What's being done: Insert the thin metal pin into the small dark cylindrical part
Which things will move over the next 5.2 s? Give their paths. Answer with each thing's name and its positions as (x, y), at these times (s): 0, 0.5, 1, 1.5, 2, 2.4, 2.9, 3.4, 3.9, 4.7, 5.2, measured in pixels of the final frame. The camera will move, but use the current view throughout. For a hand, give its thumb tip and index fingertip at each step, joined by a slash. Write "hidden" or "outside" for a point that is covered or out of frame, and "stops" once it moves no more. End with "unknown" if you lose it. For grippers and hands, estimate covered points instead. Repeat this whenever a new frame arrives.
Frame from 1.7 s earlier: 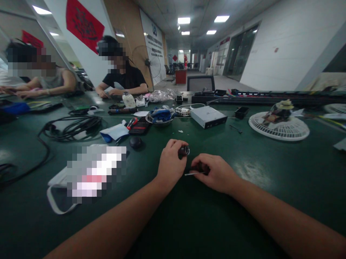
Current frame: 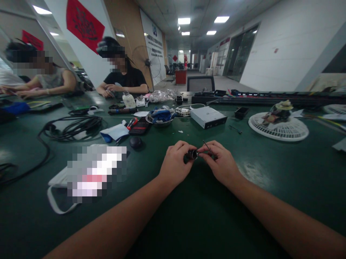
thin metal pin tool with dark handle: (210, 152) (206, 155) (206, 155) (205, 156) (207, 154) (206, 151) (202, 160) (204, 160) (202, 157) (207, 154) (208, 153)
left hand: (192, 158)/(197, 151) (193, 160)/(200, 153) (193, 161)/(199, 155) (192, 163)/(201, 157) (194, 163)/(199, 155) (187, 155)/(188, 149) (183, 156)/(188, 152) (185, 157)/(190, 154) (184, 156)/(188, 152) (191, 158)/(194, 154) (193, 162)/(200, 161)
right hand: (202, 154)/(198, 152) (197, 158)/(198, 155) (199, 157)/(198, 156) (198, 161)/(199, 157) (199, 160)/(199, 156) (204, 152)/(200, 150) (201, 161)/(194, 157) (202, 161)/(193, 157) (200, 161)/(197, 158) (201, 157)/(198, 155) (200, 159)/(203, 158)

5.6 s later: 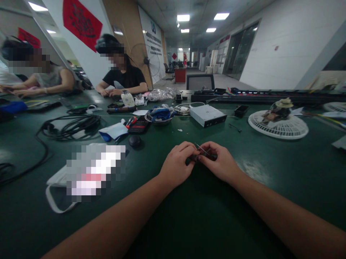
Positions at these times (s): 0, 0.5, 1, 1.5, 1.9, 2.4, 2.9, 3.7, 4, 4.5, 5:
small dark cylindrical part: (191, 158) (186, 152) (185, 153) (185, 153) (187, 154) (188, 156) (186, 150) (189, 152) (192, 156) (192, 160) (193, 161)
thin metal pin tool with dark handle: (205, 152) (204, 154) (202, 157) (202, 158) (204, 156) (202, 160) (205, 151) (207, 150) stops
left hand: (193, 160)/(199, 156) (185, 154)/(189, 150) (183, 155)/(189, 151) (183, 156)/(189, 152) (185, 156)/(190, 153) (184, 158)/(192, 154) (186, 153)/(188, 147) (189, 158)/(194, 150) (195, 162)/(200, 153) (192, 161)/(201, 159) (195, 163)/(202, 161)
right hand: (199, 156)/(199, 151) (201, 156)/(196, 154) (200, 159)/(196, 158) (200, 160)/(196, 158) (202, 158)/(198, 158) (201, 161)/(199, 162) (201, 158)/(200, 156) stops

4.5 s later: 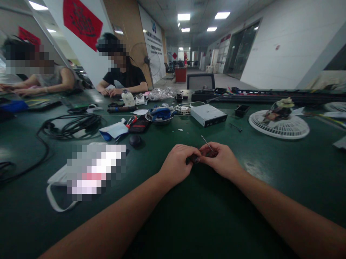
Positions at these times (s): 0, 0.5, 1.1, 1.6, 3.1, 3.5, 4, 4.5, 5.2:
small dark cylindrical part: (192, 159) (193, 160) (192, 161) (183, 151) (188, 154) (185, 150) (185, 146) (192, 151) (192, 158)
thin metal pin tool with dark handle: (209, 147) (209, 147) (206, 150) (203, 155) (202, 159) (201, 156) (206, 151) stops
left hand: (192, 161)/(201, 158) (195, 163)/(202, 160) (193, 164)/(202, 157) (183, 153)/(187, 146) (188, 157)/(192, 152) (186, 153)/(188, 145) (188, 150)/(189, 139) (194, 157)/(198, 146) (193, 161)/(200, 155)
right hand: (197, 159)/(199, 153) (199, 159)/(200, 154) (199, 158)/(198, 152) (202, 156)/(195, 153) (201, 159)/(195, 156) (199, 159)/(197, 156) (202, 153)/(199, 149) (202, 152)/(199, 151) (197, 160)/(201, 152)

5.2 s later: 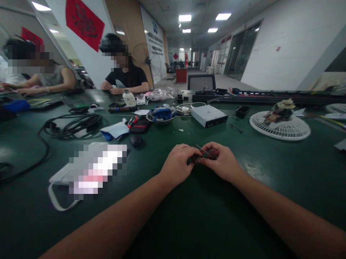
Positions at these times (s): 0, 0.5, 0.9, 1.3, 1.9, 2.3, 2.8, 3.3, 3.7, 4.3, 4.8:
small dark cylindrical part: (193, 158) (195, 160) (195, 159) (195, 159) (182, 148) (185, 151) (185, 151) (187, 153) (188, 154) (187, 151) (185, 149)
left hand: (194, 161)/(201, 156) (197, 163)/(204, 158) (198, 164)/(203, 158) (198, 163)/(203, 156) (185, 151)/(186, 145) (184, 154)/(189, 149) (185, 154)/(190, 150) (186, 155)/(191, 150) (186, 156)/(192, 152) (187, 154)/(191, 148) (187, 153)/(188, 147)
right hand: (198, 160)/(202, 153) (199, 161)/(204, 159) (201, 158)/(204, 157) (200, 159)/(202, 155) (204, 154)/(202, 152) (203, 158)/(198, 157) (203, 158)/(199, 157) (204, 157)/(200, 155) (204, 158)/(199, 157) (204, 155)/(201, 154) (200, 158)/(201, 156)

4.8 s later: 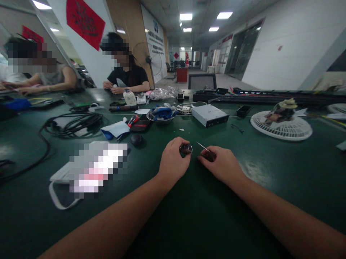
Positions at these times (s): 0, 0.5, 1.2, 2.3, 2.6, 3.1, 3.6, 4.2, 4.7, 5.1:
small dark cylindrical part: (186, 149) (190, 152) (193, 158) (194, 160) (194, 157) (187, 151) (188, 153) stops
left hand: (188, 152)/(189, 146) (190, 156)/(194, 150) (192, 160)/(199, 156) (195, 164)/(203, 159) (194, 161)/(201, 155) (186, 154)/(191, 148) (184, 155)/(192, 150) (184, 155)/(191, 150) (186, 155)/(192, 151) (187, 154)/(193, 151)

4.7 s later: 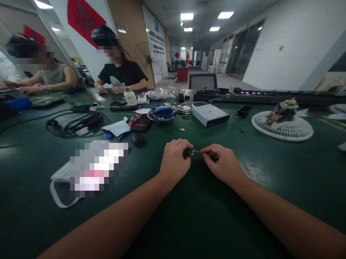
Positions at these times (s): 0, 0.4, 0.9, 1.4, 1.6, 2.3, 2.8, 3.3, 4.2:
thin metal pin tool with dark handle: (207, 154) (207, 154) (206, 157) (206, 155) (205, 158) (202, 154) (210, 144) (212, 144) (210, 149)
left hand: (186, 155)/(192, 150) (187, 154)/(193, 150) (187, 154)/(193, 150) (189, 155)/(195, 151) (187, 154)/(194, 151) (187, 151)/(189, 140) (192, 152)/(193, 141) (195, 155)/(197, 144) (197, 160)/(201, 153)
right hand: (205, 156)/(200, 155) (206, 156)/(201, 154) (205, 158)/(199, 157) (205, 156)/(199, 155) (204, 159)/(197, 157) (196, 164)/(198, 158) (209, 145)/(207, 153) (206, 145)/(205, 145) (201, 155)/(201, 155)

